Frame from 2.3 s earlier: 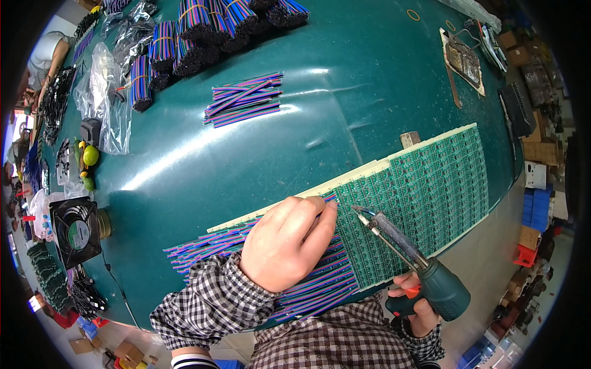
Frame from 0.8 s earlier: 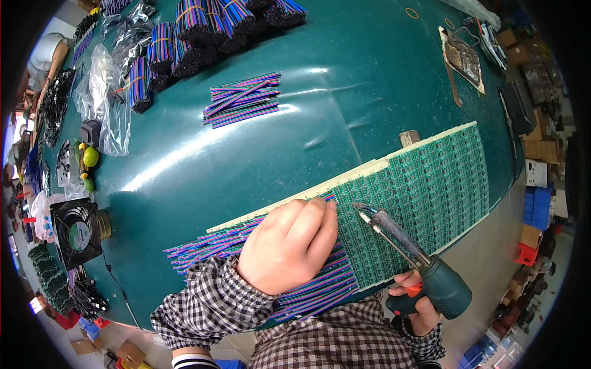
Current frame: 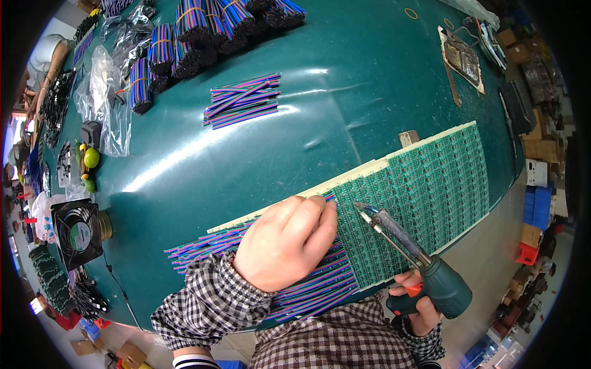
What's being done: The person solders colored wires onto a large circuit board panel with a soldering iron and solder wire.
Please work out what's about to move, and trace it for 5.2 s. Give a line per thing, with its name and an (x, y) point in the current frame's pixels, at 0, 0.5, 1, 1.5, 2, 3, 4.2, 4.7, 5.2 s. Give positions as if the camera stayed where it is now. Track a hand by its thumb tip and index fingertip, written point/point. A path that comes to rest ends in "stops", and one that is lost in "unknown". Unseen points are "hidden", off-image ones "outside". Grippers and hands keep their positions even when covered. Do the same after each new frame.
green soldering gun: (434, 276) (435, 276) (434, 277) (434, 278) (434, 276) (434, 274) (436, 249) (463, 252) (455, 269)
multicolored ribbon wire: hidden hidden hidden hidden hidden hidden (338, 290) (312, 269) (309, 217)
left hand: (317, 232)/(329, 204) (316, 230)/(333, 204) (317, 231)/(332, 204) (320, 233)/(327, 204) (318, 232)/(331, 203) (317, 232)/(331, 204) (340, 296)/(368, 290) (328, 271)/(352, 262) (318, 226)/(331, 209)
right hand: (421, 300)/(406, 272) (421, 301)/(406, 273) (421, 303)/(406, 274) (420, 302)/(406, 272) (418, 304)/(403, 276) (421, 298)/(404, 273) (375, 290)/(391, 250) (416, 283)/(433, 246) (440, 297)/(423, 268)

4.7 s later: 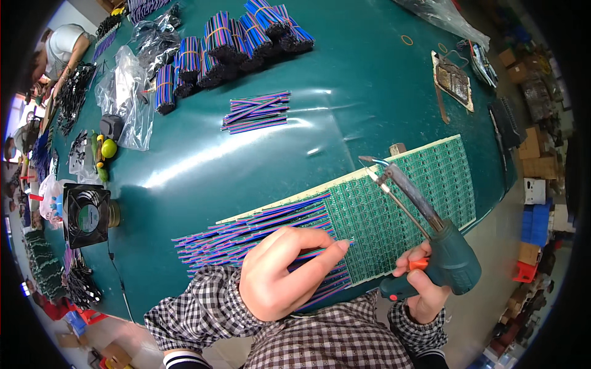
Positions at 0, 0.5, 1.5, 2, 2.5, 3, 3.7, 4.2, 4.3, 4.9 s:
green soldering gun: (448, 247) (443, 267) (435, 274) stops
multicolored ribbon wire: (309, 254) (308, 214) (310, 216) (310, 218) (311, 217) (311, 217) (312, 217) stops
left hand: (323, 259)/(345, 246) (316, 224)/(328, 207) (317, 225)/(330, 205) (317, 225)/(329, 205) (317, 223)/(328, 205) (316, 224)/(328, 205) (316, 225)/(330, 204) stops
right hand: (405, 277)/(419, 243) (429, 293)/(413, 269) (421, 296)/(407, 272) (419, 296)/(406, 273) (418, 296)/(404, 274) stops

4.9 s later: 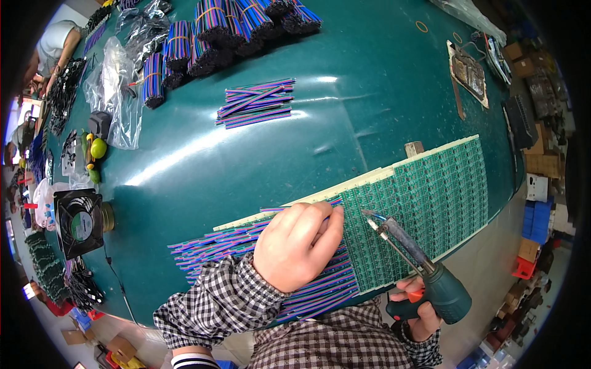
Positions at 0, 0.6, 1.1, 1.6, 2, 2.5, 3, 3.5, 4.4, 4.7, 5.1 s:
green soldering gun: (440, 283) (434, 285) (430, 283) (429, 283) (427, 282) (429, 281) (548, 175) (560, 231) (435, 280) stops
multicolored ribbon wire: (324, 222) (324, 221) (324, 220) (323, 220) (323, 220) (322, 219) (308, 222) (319, 218) (336, 203) stops
right hand: (425, 305)/(409, 279) (415, 306)/(404, 280) (411, 305)/(401, 283) (407, 304)/(399, 285) (396, 304)/(406, 280) (401, 305)/(405, 280) (537, 171)/(534, 162) (553, 240)/(547, 216) (405, 304)/(416, 269) stops

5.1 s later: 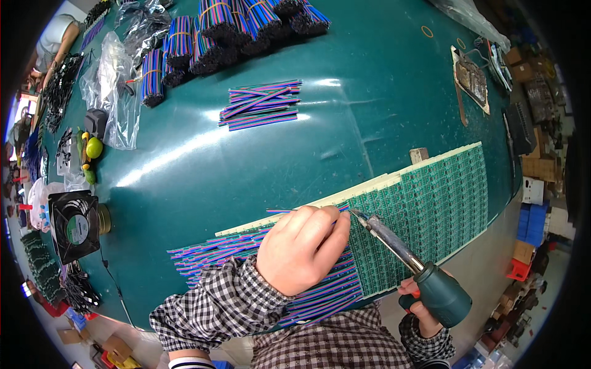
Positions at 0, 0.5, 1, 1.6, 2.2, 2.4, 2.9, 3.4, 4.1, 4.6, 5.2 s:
green soldering gun: (433, 284) (438, 285) (433, 285) (431, 286) (438, 289) (434, 289) (431, 288) (436, 289) (432, 290) (435, 291) (472, 258)
multicolored ribbon wire: (343, 208) (342, 208) (342, 209) (342, 209) (342, 208) (341, 209) (340, 210) (307, 212) (308, 214) stops
right hand: (404, 306)/(415, 275) (406, 308)/(411, 283) (401, 310)/(407, 289) (400, 309)/(407, 288) (402, 311)/(409, 290) (402, 310)/(407, 289) (397, 311)/(404, 294) (401, 311)/(409, 291) (398, 313)/(404, 294) (396, 315)/(406, 295) (469, 283)/(448, 257)

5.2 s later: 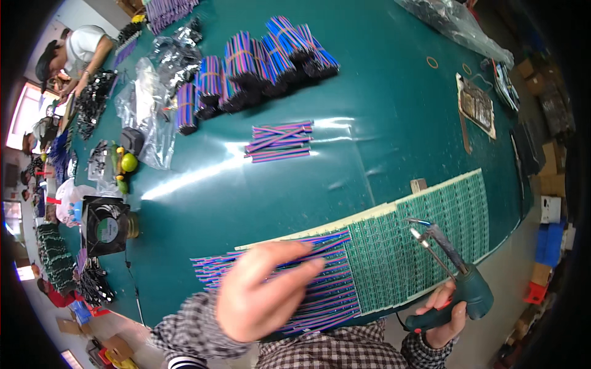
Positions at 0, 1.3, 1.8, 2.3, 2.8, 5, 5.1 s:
green soldering gun: (469, 281) (467, 286) (458, 295) (441, 307) (434, 307) stops
multicolored ribbon wire: (281, 158) (343, 244) (343, 244) (346, 242) (347, 243) hidden hidden
left hand: (296, 283)/(319, 265) (335, 270)/(349, 247) (335, 267)/(348, 245) (335, 270)/(350, 246) (336, 268)/(350, 245) stops
right hand: (464, 305)/(446, 280) (462, 307)/(442, 280) (446, 318)/(438, 283) (419, 328)/(416, 300) (405, 329)/(419, 300) (403, 332)/(415, 308) (407, 331)/(413, 311)

